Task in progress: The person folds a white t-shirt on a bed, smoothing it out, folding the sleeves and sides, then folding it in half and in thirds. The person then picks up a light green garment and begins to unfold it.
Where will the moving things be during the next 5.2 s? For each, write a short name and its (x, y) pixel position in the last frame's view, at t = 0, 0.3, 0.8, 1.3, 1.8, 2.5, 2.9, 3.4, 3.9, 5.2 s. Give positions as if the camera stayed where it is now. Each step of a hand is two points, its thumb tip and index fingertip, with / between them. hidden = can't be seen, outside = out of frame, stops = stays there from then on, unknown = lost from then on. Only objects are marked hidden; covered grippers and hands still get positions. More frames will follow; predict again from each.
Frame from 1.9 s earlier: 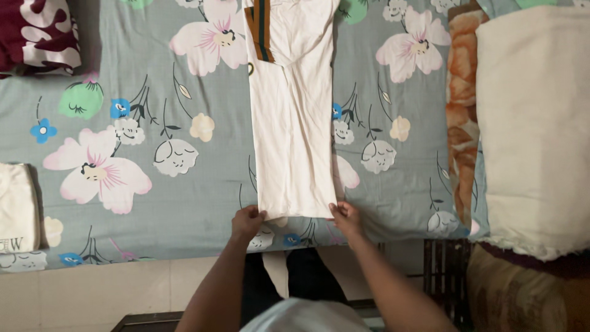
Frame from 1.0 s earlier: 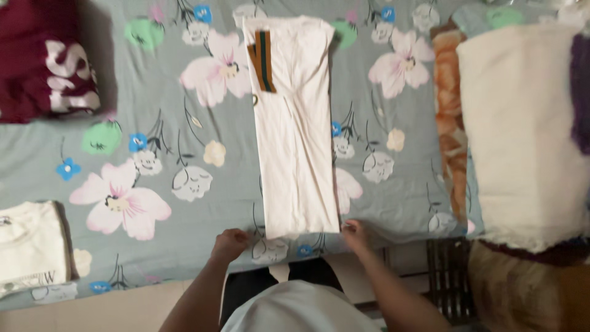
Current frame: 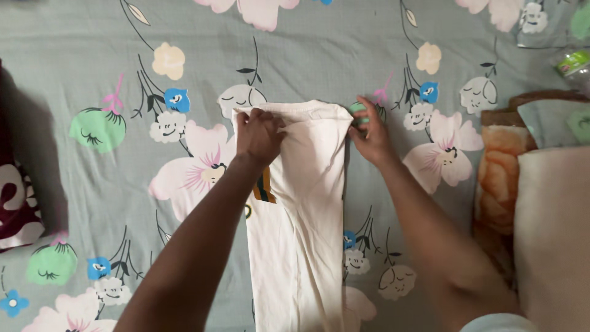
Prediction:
white New York t-shirt with striped cuffs: (297, 226) (295, 224) (295, 218) (295, 224) (296, 224) (295, 219) stops
left hand: (283, 133)/(280, 124) (265, 142)/(260, 135) (244, 137)/(239, 135) (275, 171)/(272, 161) (297, 202)/(306, 165) (286, 155)/(278, 126) (248, 112)/(241, 109) (242, 103)/(243, 104) (240, 100)/(241, 104) (242, 108)/(239, 104)
right hand: (350, 130)/(357, 102) (329, 131)/(326, 112) (339, 108)/(344, 96) (313, 186)/(310, 165) (327, 162)/(338, 141) (301, 168)/(309, 138) (336, 115)/(341, 114) (293, 130)/(296, 115) (281, 123)/(289, 120) (337, 124)/(343, 119)

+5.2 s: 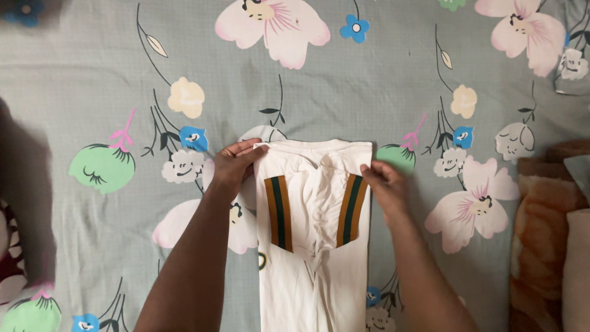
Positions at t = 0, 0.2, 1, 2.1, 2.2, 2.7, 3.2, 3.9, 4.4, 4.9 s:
white New York t-shirt with striped cuffs: (313, 277) (313, 274) (311, 269) (314, 267) (313, 268) (313, 274) (311, 268) (310, 264) (312, 275) (312, 279)
left hand: (262, 149)/(259, 142) (264, 148)/(255, 139) (309, 186)/(302, 187) (314, 316)/(301, 305) outside outside outside outside outside outside
right hand: (364, 168)/(369, 161) (370, 196)/(386, 184) (318, 273)/(323, 253) (342, 295)/(355, 277) (347, 307)/(361, 293) outside outside outside outside outside

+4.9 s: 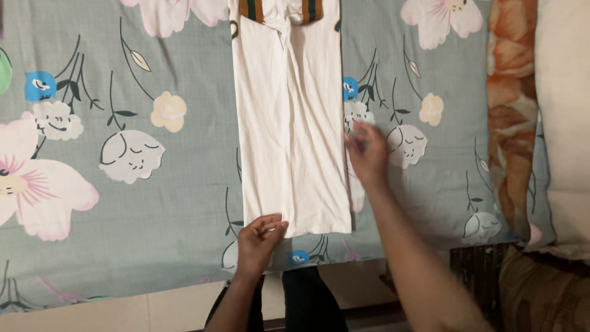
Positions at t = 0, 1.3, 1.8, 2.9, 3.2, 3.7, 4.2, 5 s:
white New York t-shirt with striped cuffs: (289, 66) (288, 74) (288, 73) (288, 73) (287, 84) stops
left hand: (284, 225)/(281, 217) (281, 228)/(279, 225) (281, 225)/(280, 223) (293, 230)/(282, 225) (292, 235)/(280, 230) (260, 173)/(256, 176) (299, 50)/(288, 60) (288, 177)/(284, 182)
right hand: (344, 140)/(355, 126) (328, 46)/(338, 40) (337, 32)/(344, 33) (338, 210)/(346, 213) (342, 212)/(348, 214) (366, 126)/(365, 127) outside (334, 135)/(344, 139)

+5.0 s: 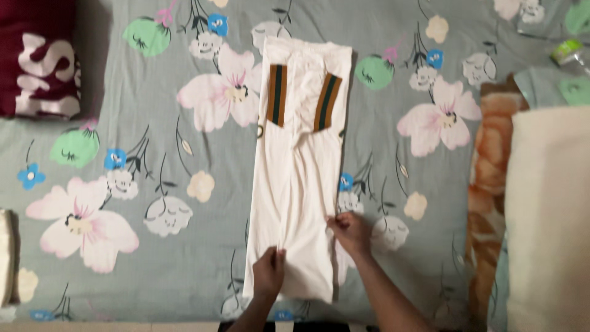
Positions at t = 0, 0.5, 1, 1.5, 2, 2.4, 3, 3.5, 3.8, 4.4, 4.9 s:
white New York t-shirt with striped cuffs: (298, 166) (297, 163) (297, 169) (296, 189) (297, 191) (298, 176) stops
left hand: (283, 250)/(279, 252) (273, 279)/(267, 277) (236, 295)/(260, 272) (248, 311)/(274, 303) (261, 261)/(271, 255) (265, 202)/(273, 205) (271, 211)/(277, 205) (260, 200)/(263, 210) (286, 217)/(279, 196) (249, 222)/(254, 198) (252, 239)/(276, 226)
right hand: (327, 217)/(336, 220) (314, 282)/(329, 277) (338, 301)/(317, 280) (338, 311)/(317, 300) (334, 250)/(329, 245) (329, 201)/(325, 196) (334, 194)/(323, 191) (331, 185)/(337, 182) (303, 217)/(306, 198) (342, 223)/(342, 205) (331, 251)/(319, 229)

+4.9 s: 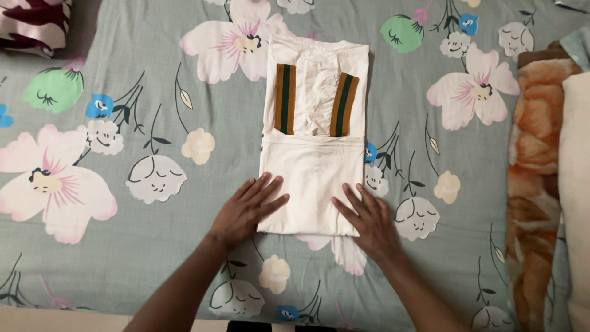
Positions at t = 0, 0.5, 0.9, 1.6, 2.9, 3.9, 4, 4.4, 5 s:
white New York t-shirt with striped cuffs: (313, 138) (319, 179) (317, 153) (320, 149) (315, 211) (310, 222) (311, 224) (310, 227) (317, 185)
left hand: (256, 210)/(286, 195) (270, 234)/(284, 221) (279, 117)/(272, 121) (283, 167)/(284, 149) (259, 304)/(260, 296) (305, 263)/(306, 231) (301, 258)/(301, 227) (243, 291)/(269, 273) (275, 216)/(274, 212)
right hand: (349, 231)/(337, 200) (371, 231)/(369, 220) (359, 124)/(364, 126) (380, 175)/(385, 164) (360, 305)/(363, 301) (319, 255)/(322, 230) (328, 253)/(334, 227) (367, 313)/(369, 288) (383, 225)/(383, 220)

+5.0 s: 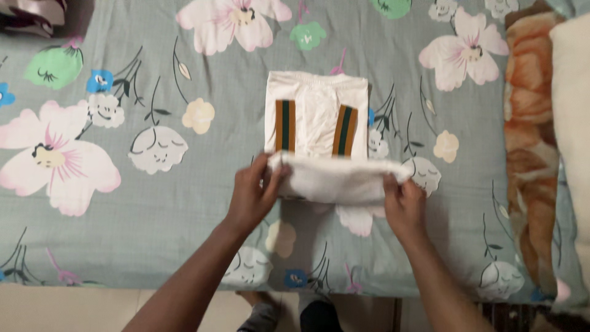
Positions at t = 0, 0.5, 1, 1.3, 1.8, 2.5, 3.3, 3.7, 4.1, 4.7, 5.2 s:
white New York t-shirt with striped cuffs: (318, 143) (319, 117) (316, 115) (319, 123) (324, 233) outside outside outside (36, 193) (92, 191) (5, 203)
left hand: (279, 170)/(277, 167) (281, 71)/(271, 77) (320, 107)/(298, 81) (298, 136)/(271, 124) outside/(419, 230) outside outside outside outside (28, 234)/(31, 241) outside
right hand: (386, 180)/(386, 178) (357, 89)/(368, 90) (318, 114)/(329, 86) (330, 152)/(337, 120) (410, 201)/(351, 194) outside outside outside (34, 214)/(84, 180) (112, 234)/(126, 236) (32, 288)/(48, 277)

